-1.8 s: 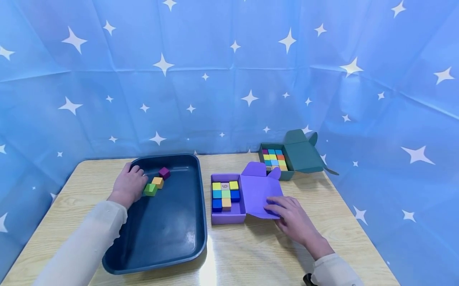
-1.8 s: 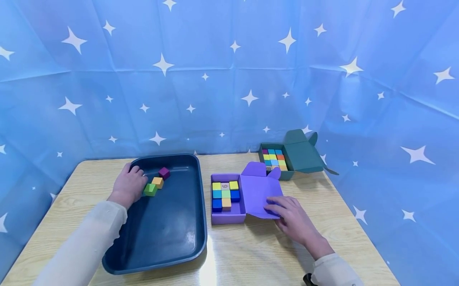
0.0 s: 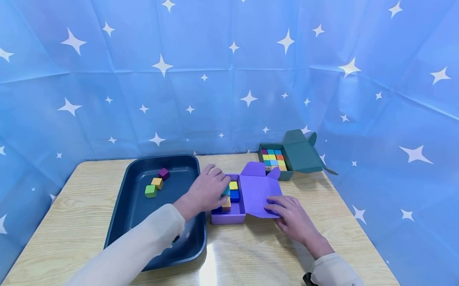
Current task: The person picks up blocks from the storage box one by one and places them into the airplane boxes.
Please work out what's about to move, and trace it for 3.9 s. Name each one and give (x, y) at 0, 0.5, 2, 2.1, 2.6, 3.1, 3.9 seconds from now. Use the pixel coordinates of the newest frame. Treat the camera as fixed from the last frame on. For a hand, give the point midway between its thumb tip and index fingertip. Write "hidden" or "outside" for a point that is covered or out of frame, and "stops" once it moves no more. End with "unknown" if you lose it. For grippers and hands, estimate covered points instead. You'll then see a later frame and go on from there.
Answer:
teal block: (226, 191) (237, 201) (233, 203) stops
left hand: (233, 190) (244, 201) (239, 196) (234, 191) (195, 176) (159, 176) (155, 191)
right hand: (275, 213) (276, 213) (269, 213) (269, 214) (261, 216) (254, 216) (253, 216)

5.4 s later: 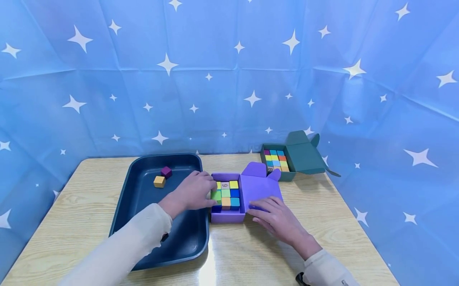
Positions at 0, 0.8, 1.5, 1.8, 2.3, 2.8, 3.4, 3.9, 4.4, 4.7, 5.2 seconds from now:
light green block: (216, 196) (220, 206) (220, 208) (221, 208) (220, 210) stops
orange block: (159, 182) (159, 182) (159, 182) (159, 182) (159, 182) (159, 182) (162, 180) (160, 181) (161, 182) (160, 183) (166, 173)
left hand: (222, 199) (225, 208) (224, 207) (224, 206) (225, 204) (212, 180) (173, 176) (166, 179) (165, 181) (164, 181) (171, 174)

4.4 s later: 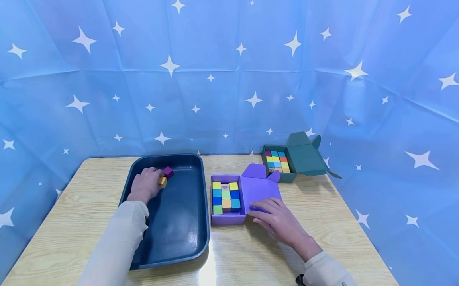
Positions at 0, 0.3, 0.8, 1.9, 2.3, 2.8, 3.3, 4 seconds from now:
orange block: (163, 182) (162, 182) (167, 173) (227, 206) (228, 207) (228, 210) stops
left hand: (167, 181) (165, 181) (173, 174) (234, 208) (234, 211) (232, 210) (232, 212) (219, 184)

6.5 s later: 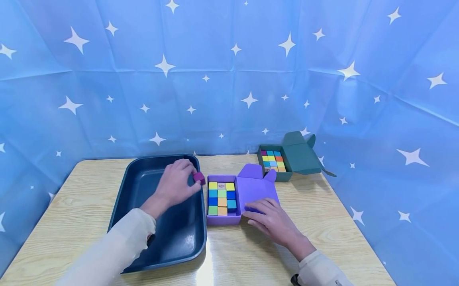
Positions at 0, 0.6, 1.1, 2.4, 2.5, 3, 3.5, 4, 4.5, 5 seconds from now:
dark purple block: (199, 179) (233, 206) (234, 208) stops
left hand: (202, 180) (237, 207) (239, 209) (239, 212) (240, 212) (240, 212) (237, 210) (239, 210) (234, 210) (194, 179)

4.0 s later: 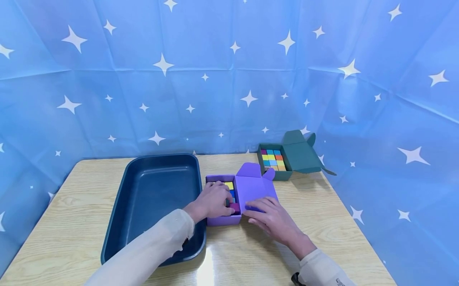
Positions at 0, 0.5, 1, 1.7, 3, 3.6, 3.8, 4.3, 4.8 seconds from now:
purple cardboard box: (239, 197) (239, 197) (239, 197) (238, 197) (241, 198) (251, 202) (252, 201) (261, 200) (268, 200)
left hand: (239, 209) (233, 209) (193, 178) (132, 184) unknown
right hand: (251, 218) (251, 218) (250, 218) (220, 218) (222, 220) (234, 227) (237, 228) (248, 226) (253, 222)

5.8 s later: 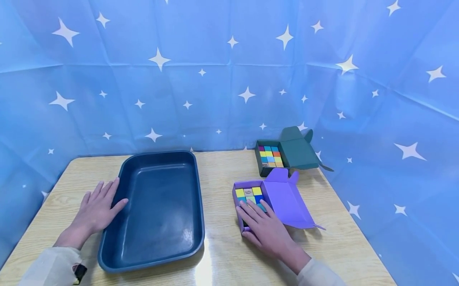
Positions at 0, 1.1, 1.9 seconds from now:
purple cardboard box: (269, 202) (283, 201) (291, 199)
right hand: (245, 221) (263, 221) (270, 218)

